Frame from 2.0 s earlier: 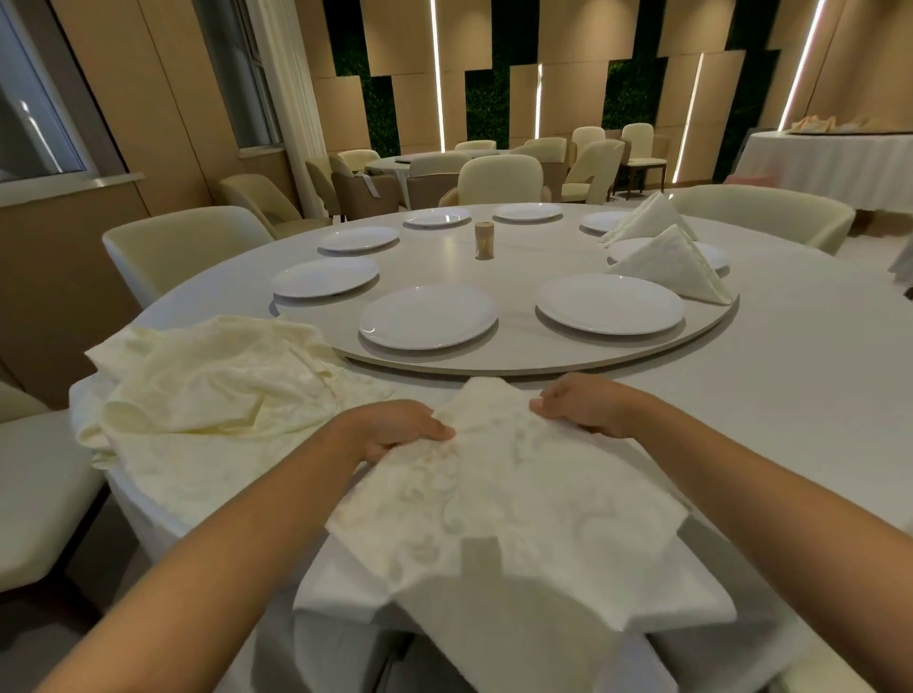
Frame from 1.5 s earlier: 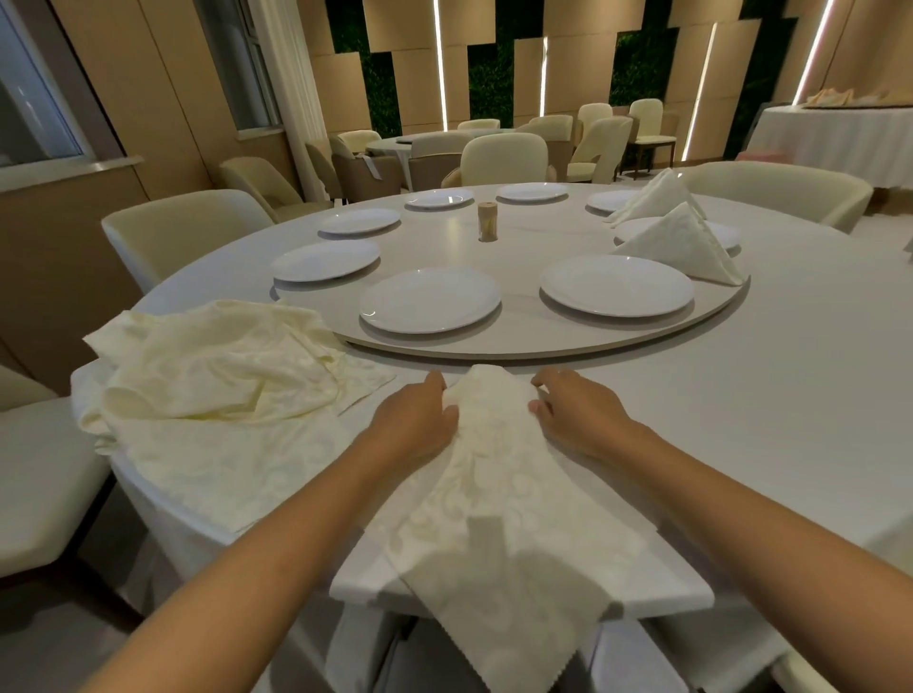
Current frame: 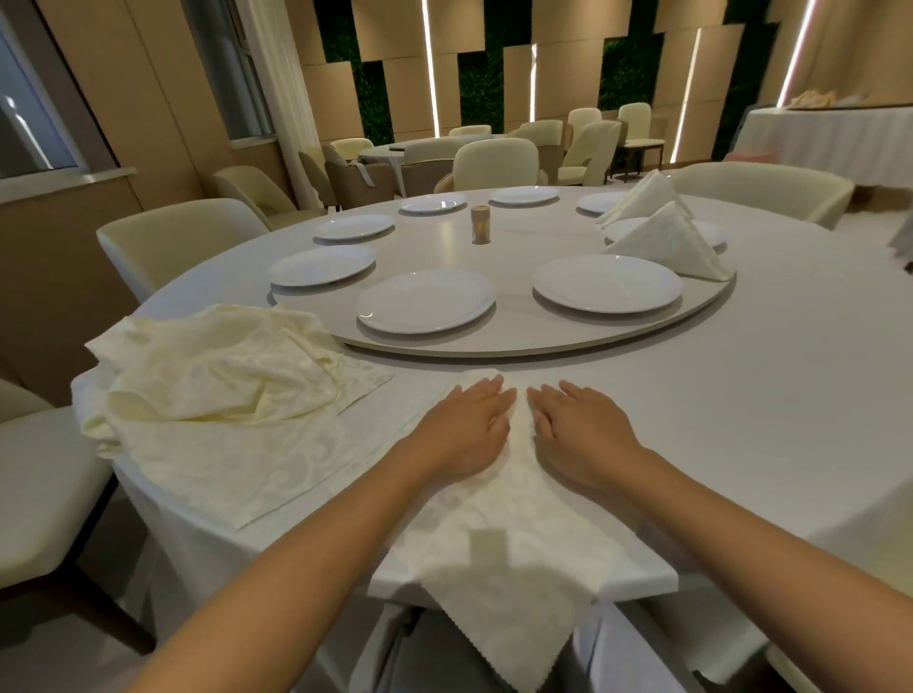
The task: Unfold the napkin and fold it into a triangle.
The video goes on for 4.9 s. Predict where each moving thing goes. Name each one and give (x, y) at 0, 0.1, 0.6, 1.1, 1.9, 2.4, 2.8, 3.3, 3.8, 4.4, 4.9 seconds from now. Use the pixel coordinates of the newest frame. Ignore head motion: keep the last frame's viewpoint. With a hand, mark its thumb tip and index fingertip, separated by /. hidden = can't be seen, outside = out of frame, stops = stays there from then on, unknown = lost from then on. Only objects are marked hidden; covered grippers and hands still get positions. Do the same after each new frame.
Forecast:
cream cloth napkin: (499, 522) (503, 519) (509, 517) (502, 492) (500, 469) (499, 462) (503, 462) (515, 463) (517, 461) (513, 461) (492, 469)
left hand: (503, 410)/(516, 378) (512, 421)/(525, 388) (515, 418)/(526, 390) (416, 436)/(397, 435) (411, 455)/(428, 443) (418, 440)/(418, 409) (462, 428)/(451, 392) (523, 462)/(514, 407) (528, 465)/(517, 411) (504, 425)/(498, 384) (458, 440)/(447, 400)
right hand: (537, 406)/(529, 380) (538, 426)/(535, 391) (588, 436)/(593, 409) (583, 423)/(589, 435) (588, 431)/(582, 421) (573, 418)/(568, 410) (579, 413)/(573, 407) (529, 418)/(520, 386) (579, 407)/(583, 378) (543, 403)/(529, 379) (480, 436)/(461, 407)

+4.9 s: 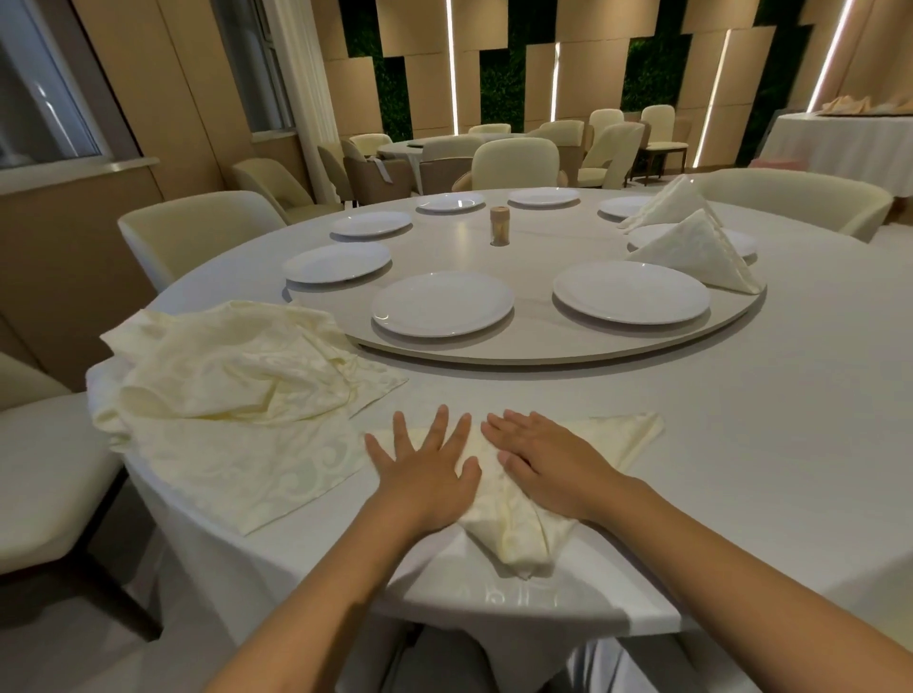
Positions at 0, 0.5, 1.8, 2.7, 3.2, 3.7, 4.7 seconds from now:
cream cloth napkin: (506, 483) (514, 483) (505, 514) (502, 531) (494, 535) (495, 535) (436, 484)
left hand: (473, 452)/(462, 409) (491, 441)/(481, 430) (497, 578)/(524, 515) (484, 553)/(471, 540) (461, 518)/(475, 510) (496, 666)/(512, 589) (393, 473)/(386, 525)
right hand: (496, 448)/(476, 417) (530, 431)/(537, 423) (495, 473)/(459, 451) (526, 495)/(511, 466) (509, 474)/(524, 481) (509, 463)/(519, 461) (516, 457)/(509, 484)

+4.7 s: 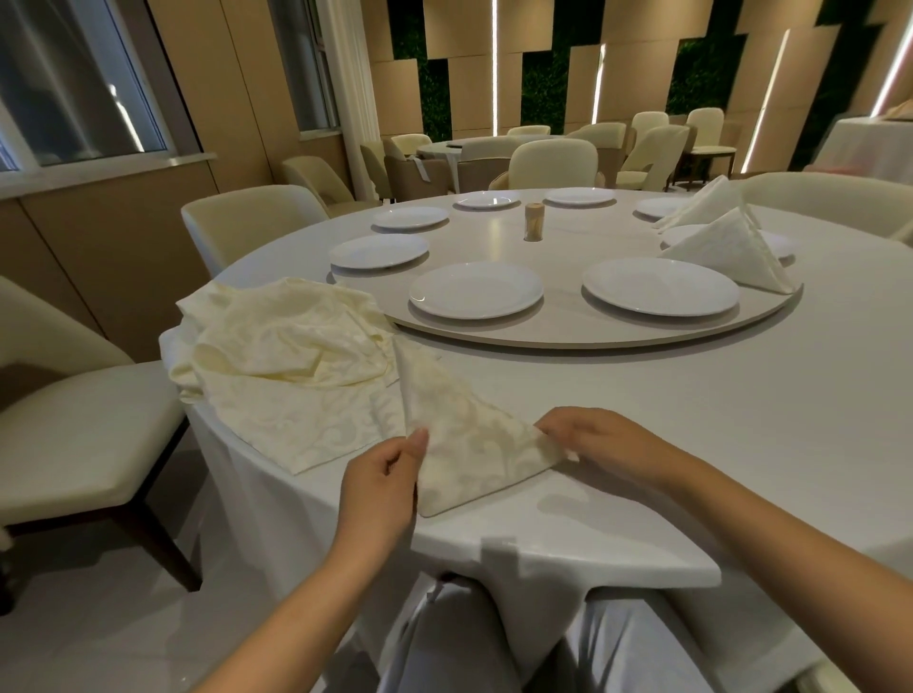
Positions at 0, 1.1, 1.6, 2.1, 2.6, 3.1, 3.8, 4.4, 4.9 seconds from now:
cream cloth napkin: (464, 440) (445, 395) (429, 383) (398, 386) (394, 403) (434, 345) (504, 403) (492, 400) (532, 400)
left hand: (426, 425)/(417, 474) (450, 424)/(461, 380) (471, 443)/(465, 392) (432, 446)/(426, 402) (433, 487)/(447, 457) (440, 409)/(430, 428) (508, 444)/(500, 395) (461, 447)/(451, 405) (467, 429)/(459, 422)
right hand: (537, 420)/(529, 447) (497, 404)/(510, 410) (491, 438)/(482, 398) (491, 437)/(481, 396) (473, 482)/(452, 444) (502, 391)/(498, 411) (514, 417)/(505, 391) (526, 429)/(511, 394) (549, 433)/(564, 438)

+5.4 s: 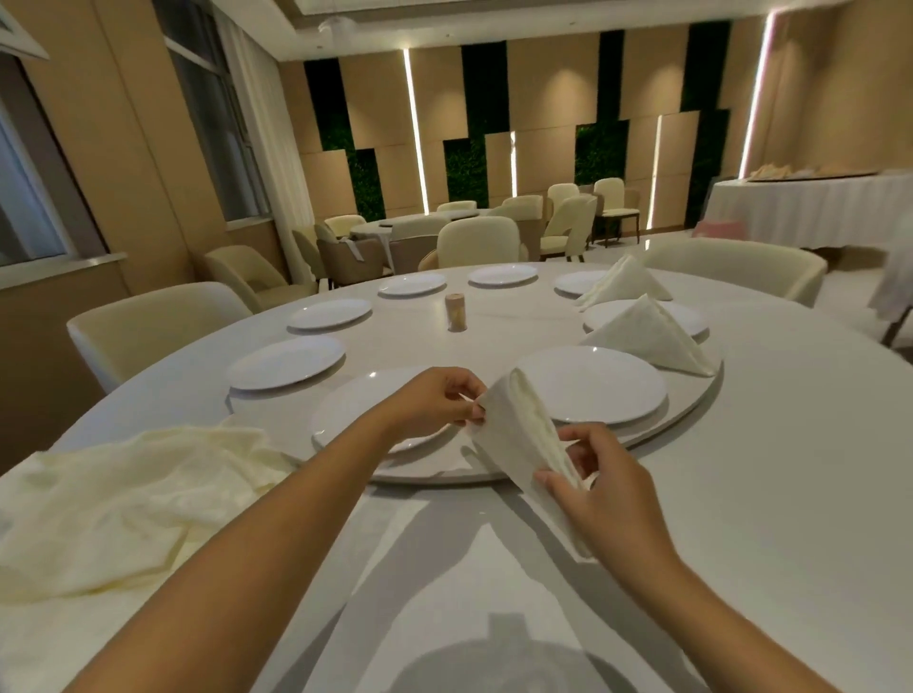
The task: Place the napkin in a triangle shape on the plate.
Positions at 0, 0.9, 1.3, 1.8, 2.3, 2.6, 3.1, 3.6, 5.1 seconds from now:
cream cloth napkin: (522, 443) (492, 402) (489, 398) (489, 396) (635, 342) stops
cream cloth napkin: (121, 529) (121, 529) (121, 529) (121, 529) (121, 529) (121, 529) (121, 529) (121, 529) (176, 523)
left hand: (482, 413)/(488, 408) (493, 341)/(490, 347) (488, 343)/(494, 339) (479, 356)/(463, 331) (426, 480)/(428, 460) (421, 500)/(423, 457) (411, 499)/(430, 457) (414, 507)/(421, 457) (247, 556)/(232, 530)
right hand: (535, 468)/(553, 436) (474, 417)/(510, 379) (471, 414)/(511, 375) (467, 417)/(520, 372) (477, 466)/(480, 431) (476, 490)/(473, 446) (483, 488)/(483, 440) (450, 498)/(448, 454) (402, 561)/(403, 518)

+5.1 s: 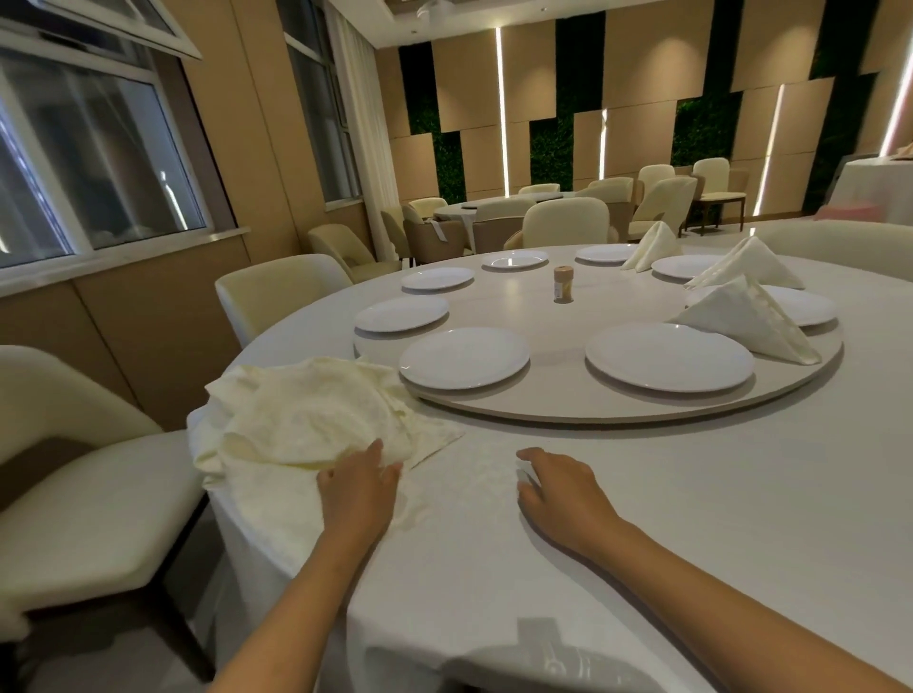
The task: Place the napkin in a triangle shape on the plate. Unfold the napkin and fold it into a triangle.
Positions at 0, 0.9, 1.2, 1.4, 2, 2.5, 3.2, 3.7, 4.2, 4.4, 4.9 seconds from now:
cream cloth napkin: (321, 436) (538, 523) (564, 498) (570, 526) (597, 466) (592, 485) (594, 472) (584, 465) (582, 479) (586, 486) (589, 494)
left hand: (391, 456)/(377, 437) (513, 385)/(543, 422) (499, 400)/(503, 425) (476, 432)/(483, 442) (553, 309)/(540, 322) (580, 392)/(581, 378) (592, 320)/(590, 315) (561, 502)/(546, 456) (551, 540)/(541, 493) (538, 609)/(549, 542) (539, 637)/(528, 608)
right hand: (521, 471)/(519, 441) (607, 388)/(609, 437) (678, 308)/(674, 340) (695, 348)/(690, 373) (702, 327)/(702, 348) (650, 351)/(649, 355) (652, 346)/(646, 344) (606, 500)/(596, 460) (674, 545)/(651, 493) (688, 630)/(650, 562) (692, 586)/(717, 608)

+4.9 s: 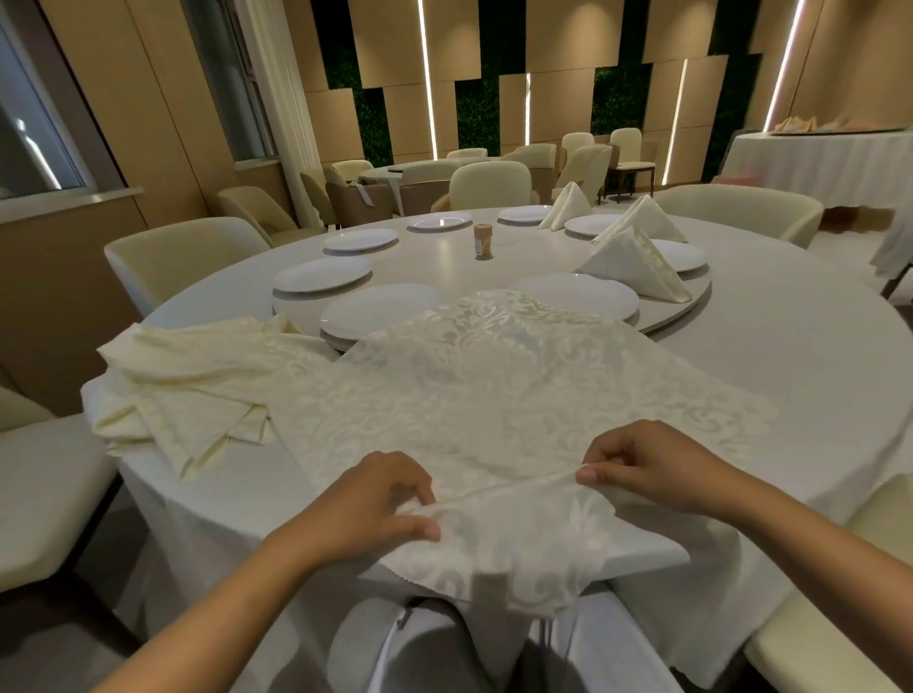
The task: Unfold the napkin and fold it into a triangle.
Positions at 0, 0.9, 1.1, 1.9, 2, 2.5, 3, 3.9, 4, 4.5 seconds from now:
cream cloth napkin: (506, 429) (520, 430) (521, 424) (531, 408) (532, 407) (509, 377) (487, 380) (486, 399) (483, 400) (479, 408)
left hand: (449, 534)/(441, 514) (493, 422)/(497, 415) (498, 439)/(506, 429) (510, 331)/(504, 340) (512, 327)/(507, 328) (492, 293)/(491, 296) (450, 302)/(453, 300) (458, 450)/(456, 409) (437, 451)/(433, 409) (302, 451)/(295, 430)
right hand: (572, 475)/(589, 488) (540, 426)/(538, 412) (525, 457)/(528, 442) (573, 331)/(581, 339) (576, 329)/(585, 336) (529, 287)/(528, 296) (490, 294)/(507, 309) (476, 433)/(467, 399) (479, 437)/(470, 401) (481, 440)/(469, 404)

